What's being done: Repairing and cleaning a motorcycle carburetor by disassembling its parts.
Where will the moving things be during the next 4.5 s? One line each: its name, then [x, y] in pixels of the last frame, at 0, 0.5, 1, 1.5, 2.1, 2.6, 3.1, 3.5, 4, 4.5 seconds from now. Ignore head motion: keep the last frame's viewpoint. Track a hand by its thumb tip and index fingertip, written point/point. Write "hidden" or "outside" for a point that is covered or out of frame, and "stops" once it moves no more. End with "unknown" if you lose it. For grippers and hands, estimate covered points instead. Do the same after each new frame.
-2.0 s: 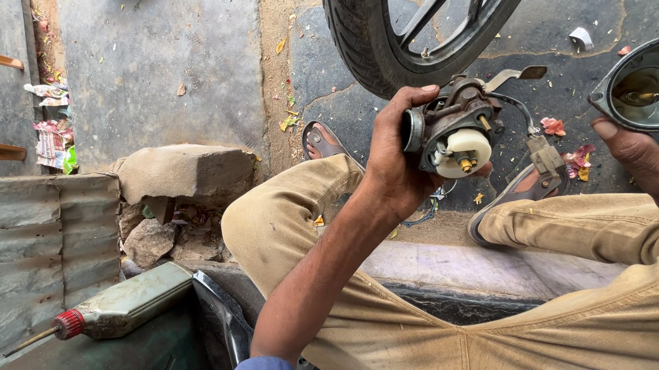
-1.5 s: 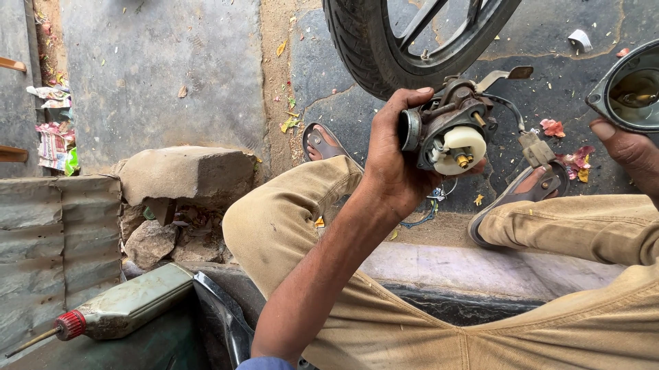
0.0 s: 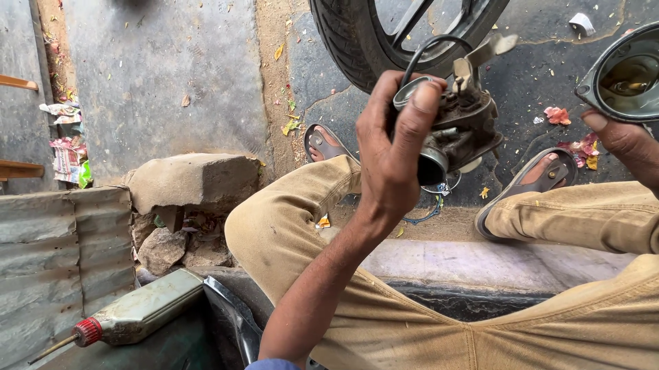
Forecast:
carburetor body with white float: [453, 125] [454, 126] [445, 127] [434, 120] [428, 114] [423, 113] [423, 113] [399, 94] [353, 74] [359, 78]
metal carburetor float bowl: [625, 78] [626, 79] [628, 77] [630, 76] [632, 74] [627, 75] [631, 77] [540, 102] [443, 171] [448, 170]
left hand: [421, 97]/[433, 100] [393, 88]/[445, 96] [413, 79]/[468, 96] [404, 82]/[454, 85] [392, 78]/[441, 82] [390, 88]/[440, 92] [392, 90]/[441, 93] [368, 73]/[423, 76] [306, 58]/[361, 46] [302, 62]/[369, 47]
right hand: [583, 120]/[580, 107] [583, 118]/[584, 104] [590, 121]/[590, 108] [590, 117]/[592, 106] [589, 116]/[588, 103] [588, 117]/[590, 106] [579, 119]/[575, 103] [515, 134]/[557, 65] [457, 196]/[439, 148] [459, 195]/[438, 147]

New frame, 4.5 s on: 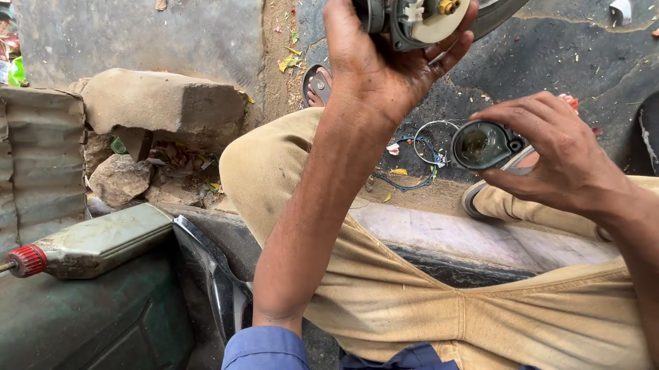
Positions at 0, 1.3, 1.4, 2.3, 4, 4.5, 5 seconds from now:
carburetor body with white float: [414, 15] [476, 60] [473, 53] outside outside outside outside
metal carburetor float bowl: [484, 145] [508, 121] [502, 115] [444, 49] [418, 31] [493, 16] [486, 32]
left hand: outside [429, 46]/[502, 31] [428, 47]/[503, 32] [482, 16]/[529, 33] outside outside outside
right hand: [488, 174]/[481, 117] [508, 157]/[529, 85] [506, 154]/[521, 83] outside unknown

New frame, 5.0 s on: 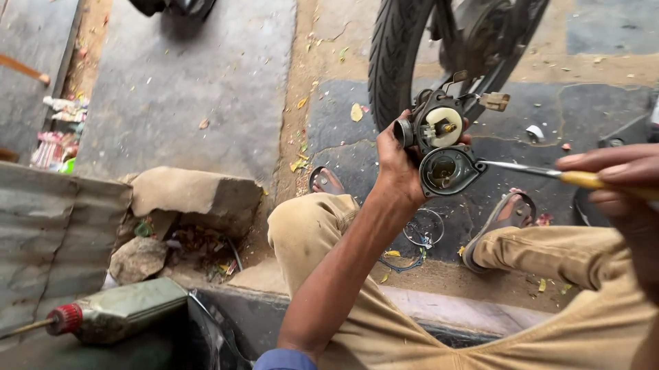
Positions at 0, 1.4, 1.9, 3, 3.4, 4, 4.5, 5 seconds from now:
carburetor body with white float: [432, 123] [443, 145] [443, 145] [445, 147] [443, 149] [441, 142] stops
metal carburetor float bowl: [449, 171] [448, 191] [447, 190] [449, 193] [449, 193] [444, 190] stops
yellow-handled screwdriver: [587, 180] [529, 172] [518, 178] [516, 157] [522, 158] [506, 169] [507, 158] [504, 164]
left hand: [407, 114]/[448, 109] [415, 133]/[455, 138] [415, 135]/[456, 139] [418, 131]/[449, 139] [415, 131]/[446, 138] [415, 124]/[446, 133] [414, 132]/[433, 139] [412, 129]/[449, 141]
right hand: [603, 187]/[604, 174] [484, 175]/[494, 165] [476, 185]/[483, 171] [485, 174]/[499, 144] [489, 170]/[505, 148] [483, 185]/[497, 166] [478, 176]/[492, 152] [472, 179]/[491, 155]

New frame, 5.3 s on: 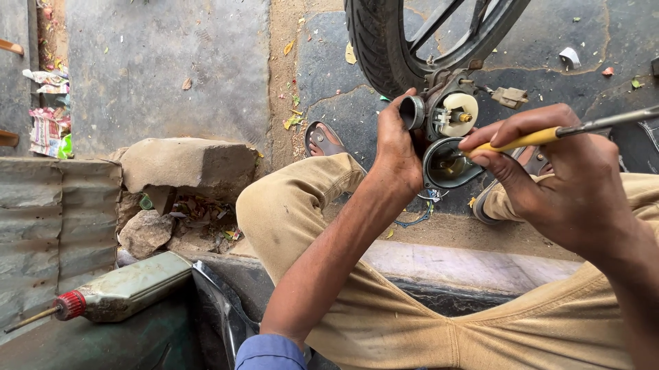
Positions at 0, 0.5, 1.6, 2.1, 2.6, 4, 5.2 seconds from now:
carburetor body with white float: [446, 106] [433, 101] [429, 96] [411, 102] hidden [385, 59] hidden
metal carburetor float bowl: [453, 162] [447, 154] [444, 148] [428, 149] [451, 132] [467, 152] [443, 175]
yellow-handled screwdriver: [530, 139] [548, 159] [530, 160] [470, 168] [470, 118] [492, 144] [459, 166]
left hand: [410, 89]/[448, 96] [396, 96]/[449, 95] [393, 92]/[442, 88] [387, 90]/[416, 88] unknown
right hand: [477, 157]/[505, 131] [488, 156]/[511, 143] [482, 167]/[493, 112] [452, 194]/[444, 123] [461, 144]/[453, 107] [469, 176]/[475, 126] [453, 200]/[441, 152]

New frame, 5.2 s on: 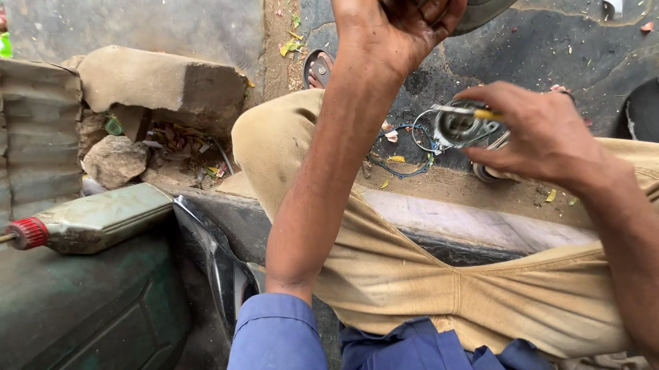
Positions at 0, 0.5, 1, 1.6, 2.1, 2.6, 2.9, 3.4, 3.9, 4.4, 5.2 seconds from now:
carburetor body with white float: hidden hidden hidden hidden hidden hidden outside outside outside [474, 3] [499, 50]
metal carburetor float bowl: [463, 123] [439, 179] [445, 163] [477, 100] [476, 129] [441, 145] [449, 132] [449, 132] [490, 121] outside outside
yellow-handled screwdriver: [484, 114] [448, 163] [475, 159] [500, 112] [479, 121] [459, 130] [480, 127] [490, 127] [500, 129] outside outside
right hand: [469, 153]/[466, 97] [440, 193]/[466, 173] [441, 152]/[457, 174] [456, 108]/[456, 131] [473, 123]/[481, 144] [437, 165]/[451, 117] [446, 163]/[456, 105] [451, 161]/[462, 102] [488, 156]/[487, 103] [607, 44]/[617, 9] outside/[646, 14]

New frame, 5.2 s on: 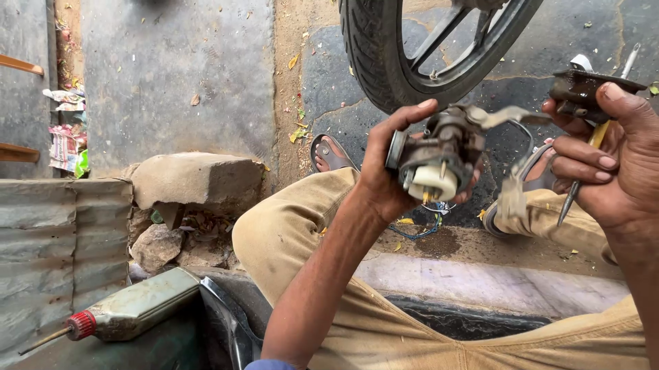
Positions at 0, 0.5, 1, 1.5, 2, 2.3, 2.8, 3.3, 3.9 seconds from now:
carburetor body with white float: [436, 154] [436, 145] [429, 141] [429, 138] [425, 148] [418, 160] [402, 164] [339, 149] [350, 110]
metal carburetor float bowl: [592, 92] [592, 96] [588, 100] [585, 102] [578, 110] [576, 129] [499, 191] outside [573, 369]
yellow-handled screwdriver: [599, 135] [601, 136] [597, 139] [594, 141] [592, 147] [591, 166] [552, 198] outside outside
left hand: [424, 103]/[476, 128] [419, 101]/[465, 116] [408, 107]/[451, 116] [404, 108]/[450, 120] [404, 115]/[446, 121] [399, 124]/[446, 136] [374, 140]/[427, 151] [315, 120]/[364, 126] [324, 91]/[387, 109]
right hand: [613, 94]/[566, 103] [613, 95]/[569, 101] [605, 100]/[568, 101] [602, 102]/[564, 104] [598, 110]/[559, 108] [598, 128]/[562, 122] [484, 229]/[496, 165] outside [552, 368]/outside

